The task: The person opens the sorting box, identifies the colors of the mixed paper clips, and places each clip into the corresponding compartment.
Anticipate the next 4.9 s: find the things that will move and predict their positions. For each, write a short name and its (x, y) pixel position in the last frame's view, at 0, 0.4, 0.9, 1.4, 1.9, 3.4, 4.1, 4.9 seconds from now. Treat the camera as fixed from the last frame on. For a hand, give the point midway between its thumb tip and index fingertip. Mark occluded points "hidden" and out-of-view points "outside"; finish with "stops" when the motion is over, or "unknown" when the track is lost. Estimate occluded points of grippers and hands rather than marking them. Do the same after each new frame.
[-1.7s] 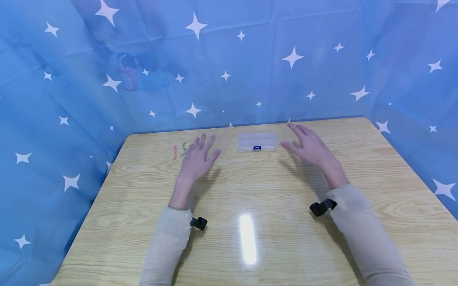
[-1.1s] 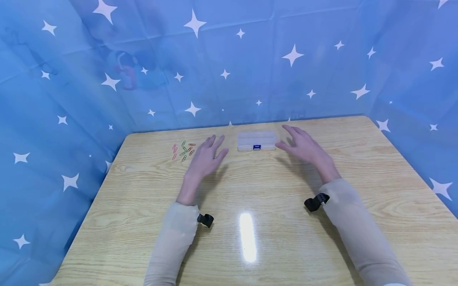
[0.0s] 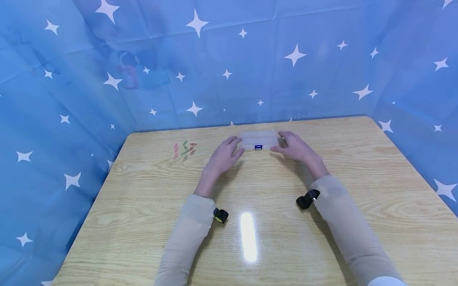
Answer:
left hand: (248, 143) (255, 146) (257, 148) (257, 148) (257, 147) (259, 154) (256, 149) (247, 144)

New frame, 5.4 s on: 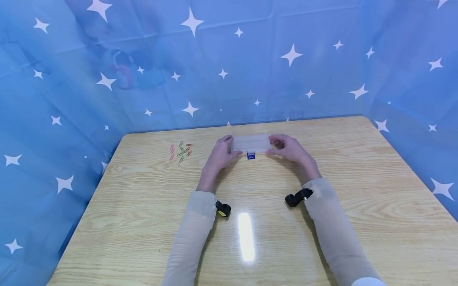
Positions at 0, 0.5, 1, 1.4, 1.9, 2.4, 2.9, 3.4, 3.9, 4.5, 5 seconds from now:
left hand: (243, 144) (243, 143) (242, 143) (240, 137) (237, 133) (236, 133) (235, 136) stops

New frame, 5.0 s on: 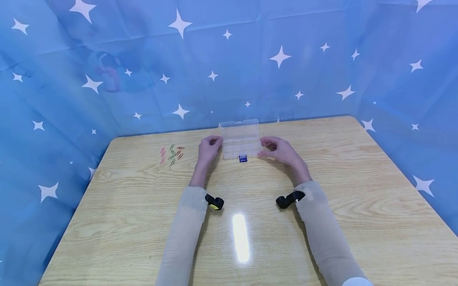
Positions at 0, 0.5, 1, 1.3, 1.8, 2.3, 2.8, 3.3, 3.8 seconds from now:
left hand: (227, 138) (226, 139) (224, 140) (217, 140) (208, 143) (199, 146) (188, 148) (184, 153) (184, 155)

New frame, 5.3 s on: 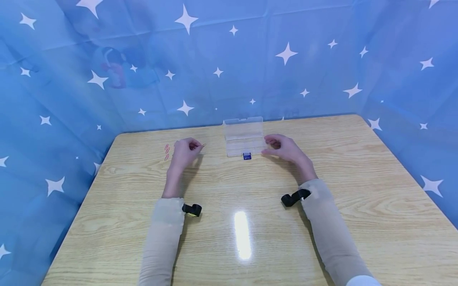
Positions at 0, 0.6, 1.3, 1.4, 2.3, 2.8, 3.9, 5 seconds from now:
red paper clip: (203, 145) (212, 142) (226, 142) (227, 142) (231, 151) stops
left hand: (206, 147) (215, 144) (229, 143) (230, 144) (235, 147) (231, 145) (209, 141) (193, 143)

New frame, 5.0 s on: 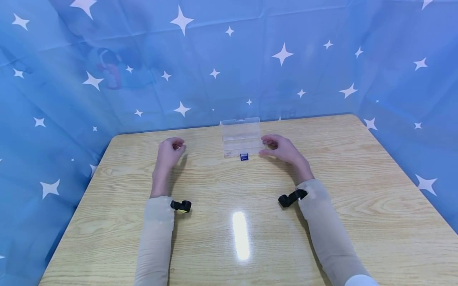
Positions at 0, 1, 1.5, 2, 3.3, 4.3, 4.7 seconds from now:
red paper clip: hidden (178, 150) (181, 151) (182, 148) (201, 139) (215, 138) (219, 139)
left hand: (189, 144) (183, 150) (184, 151) (185, 150) (205, 140) (218, 139) (222, 141)

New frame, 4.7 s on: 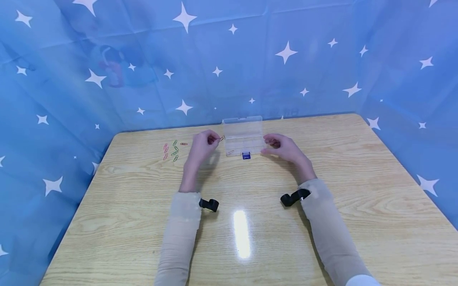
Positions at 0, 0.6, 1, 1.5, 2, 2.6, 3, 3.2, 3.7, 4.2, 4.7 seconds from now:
red paper clip: (222, 138) (230, 145) (232, 146) (231, 150) stops
left hand: (224, 140) (233, 146) (234, 146) (234, 146) (230, 143) (221, 138) (214, 137) (211, 136) (199, 135) (189, 136) (188, 143)

